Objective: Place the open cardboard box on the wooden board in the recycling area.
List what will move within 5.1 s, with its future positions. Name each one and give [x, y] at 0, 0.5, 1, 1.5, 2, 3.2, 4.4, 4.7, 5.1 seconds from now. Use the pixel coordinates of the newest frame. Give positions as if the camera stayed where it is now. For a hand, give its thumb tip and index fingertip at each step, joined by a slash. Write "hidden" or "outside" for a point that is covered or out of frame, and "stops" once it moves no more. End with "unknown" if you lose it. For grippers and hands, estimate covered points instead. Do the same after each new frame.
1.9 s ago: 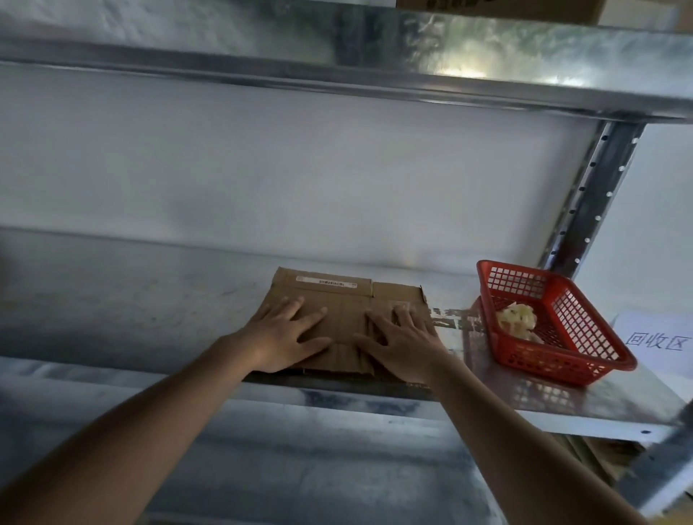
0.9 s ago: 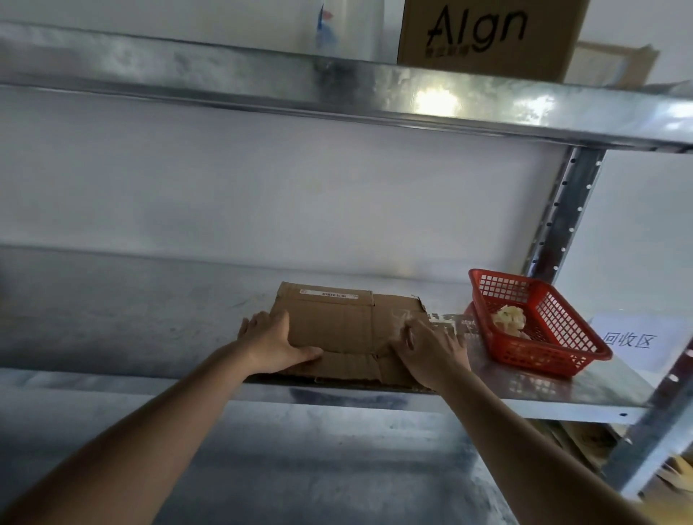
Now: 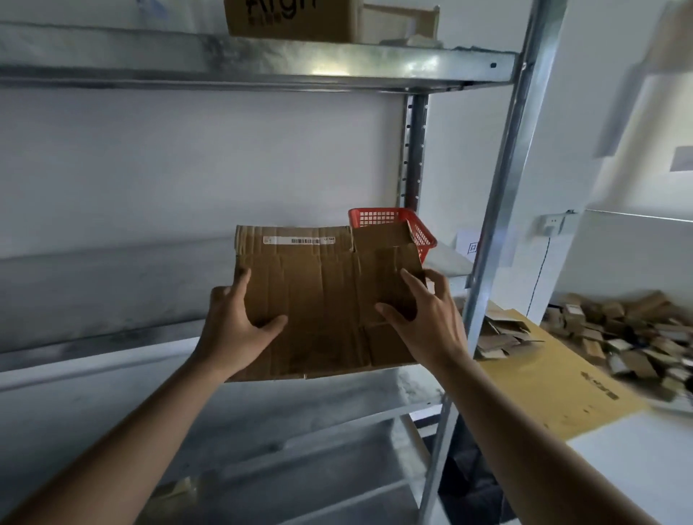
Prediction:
flattened cardboard box with barcode label: [327, 301] [537, 392] [638, 394] [578, 336] [523, 313] [481, 338] [474, 341] stops
left hand: [288, 318]/[247, 268] [510, 410]/[453, 344] [621, 406]/[558, 347] [569, 342]/[530, 311] [529, 316]/[497, 303] [483, 336]/[475, 322] [494, 317]/[483, 306] [503, 295]/[491, 290] [548, 278]/[530, 268]
right hand: [376, 304]/[404, 267] [623, 409]/[644, 363] outside [626, 344]/[635, 323] [557, 310]/[552, 295] [501, 331]/[489, 319] [502, 308]/[495, 303] [515, 290]/[507, 285] [562, 271]/[547, 264]

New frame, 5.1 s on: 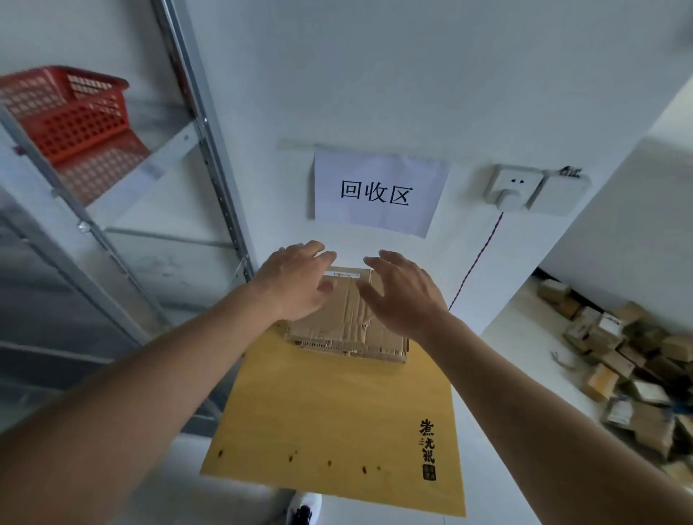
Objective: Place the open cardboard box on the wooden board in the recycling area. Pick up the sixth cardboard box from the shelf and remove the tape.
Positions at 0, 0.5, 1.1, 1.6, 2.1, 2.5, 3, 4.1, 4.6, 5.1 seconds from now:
left hand: [333, 280]/[333, 251] [314, 340]/[303, 279] outside outside outside outside outside outside outside outside
right hand: [359, 278]/[367, 254] [345, 343]/[353, 281] outside outside outside outside outside outside outside outside

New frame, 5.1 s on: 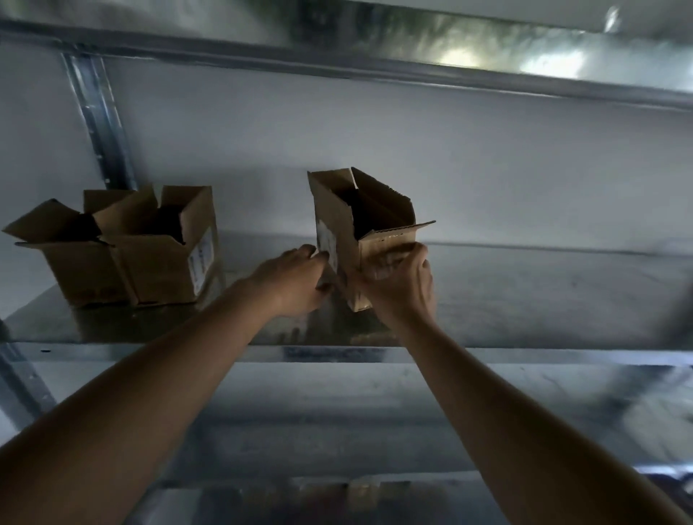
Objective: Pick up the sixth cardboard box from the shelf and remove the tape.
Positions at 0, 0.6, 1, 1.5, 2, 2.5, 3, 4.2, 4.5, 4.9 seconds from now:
small open cardboard box with clear tape: [365, 240] [604, 274] outside outside outside outside [673, 257] [687, 291] stops
left hand: [332, 283]/[326, 253] [578, 312]/[559, 279] [682, 308]/[661, 277] [682, 296]/[664, 273] [682, 301]/[661, 280] [690, 303]/[663, 283] [687, 238]/[671, 249] outside outside outside
right hand: [341, 271]/[401, 247] [612, 312]/[668, 296] outside outside outside outside outside outside outside outside

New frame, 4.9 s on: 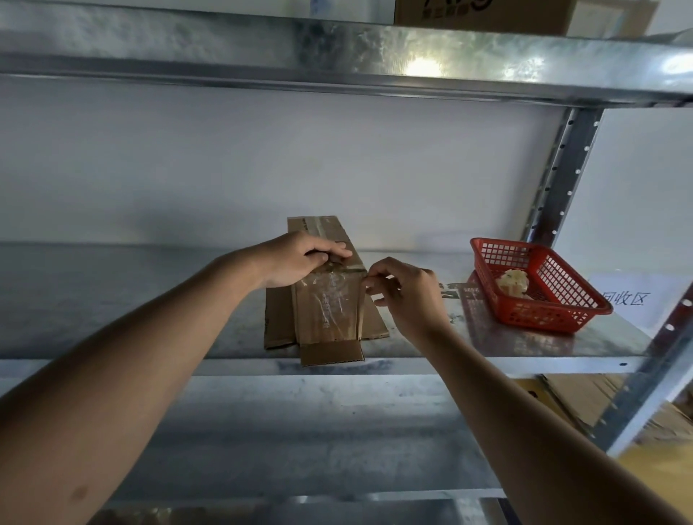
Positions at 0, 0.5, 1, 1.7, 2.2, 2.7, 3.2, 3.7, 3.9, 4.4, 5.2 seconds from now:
small open cardboard box with clear tape: [327, 290] [327, 289] [327, 289] [326, 289] [313, 298] [312, 295] stops
left hand: [322, 257]/[350, 254] [324, 255]/[353, 253] [325, 256]/[354, 255] [332, 259]/[356, 261] [348, 256]/[360, 256] [347, 255]/[361, 251] [346, 253]/[357, 251] [347, 250]/[360, 246] [346, 250]/[360, 246] [351, 250]/[359, 251] [353, 254]/[360, 246]
right hand: [379, 277]/[370, 280] [368, 282]/[365, 278] [376, 282]/[384, 290] [362, 267]/[361, 255] [372, 259]/[367, 251] [371, 264]/[372, 261] [349, 266]/[360, 268] [371, 260]/[382, 261] [364, 251]/[372, 259] [360, 244]/[358, 251] [365, 263]/[350, 257]

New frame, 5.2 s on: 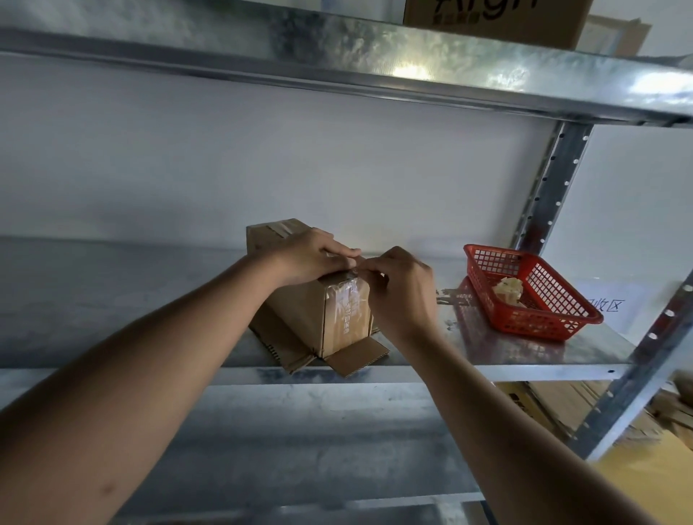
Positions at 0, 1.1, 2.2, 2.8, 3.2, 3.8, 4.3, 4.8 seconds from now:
small open cardboard box with clear tape: [312, 297] [311, 293] [304, 294] [303, 292] [290, 297] [295, 297] [291, 299] [328, 296]
left hand: [355, 259]/[362, 251] [356, 256]/[364, 248] [343, 250]/[355, 250] [355, 245]/[360, 238] [358, 255]/[355, 237] [360, 257]/[356, 241] [354, 265]/[367, 253] [395, 261]/[400, 247]
right hand: [369, 269]/[354, 263] [343, 264]/[341, 264] [342, 275]/[350, 266] [371, 272]/[378, 266] [367, 268]/[364, 271] [373, 281]/[391, 274] [364, 290]/[365, 292] [421, 286]/[413, 274]

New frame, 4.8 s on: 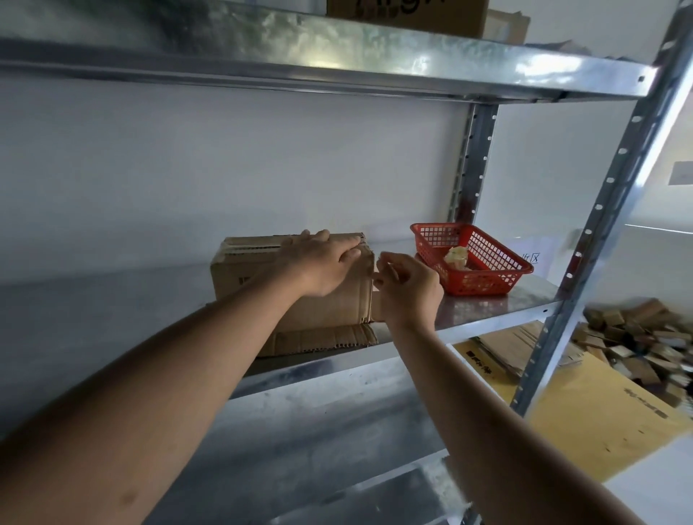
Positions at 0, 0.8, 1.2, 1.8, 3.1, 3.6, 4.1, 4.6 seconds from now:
small open cardboard box with clear tape: [298, 293] [369, 274] [374, 275] [376, 276] [319, 281] stops
left hand: [357, 248]/[358, 234] [423, 233]/[409, 225] [428, 236]/[413, 224] [429, 236]/[415, 225] [304, 242]/[321, 235] [306, 243]/[321, 238] [330, 247]/[322, 241] [332, 250]/[319, 250]
right hand: [386, 267]/[376, 257] [461, 255]/[458, 242] [454, 261]/[454, 249] [464, 238]/[456, 242] [329, 247]/[334, 242] [358, 267]/[354, 256] [350, 257]/[344, 257] [338, 252]/[352, 239]

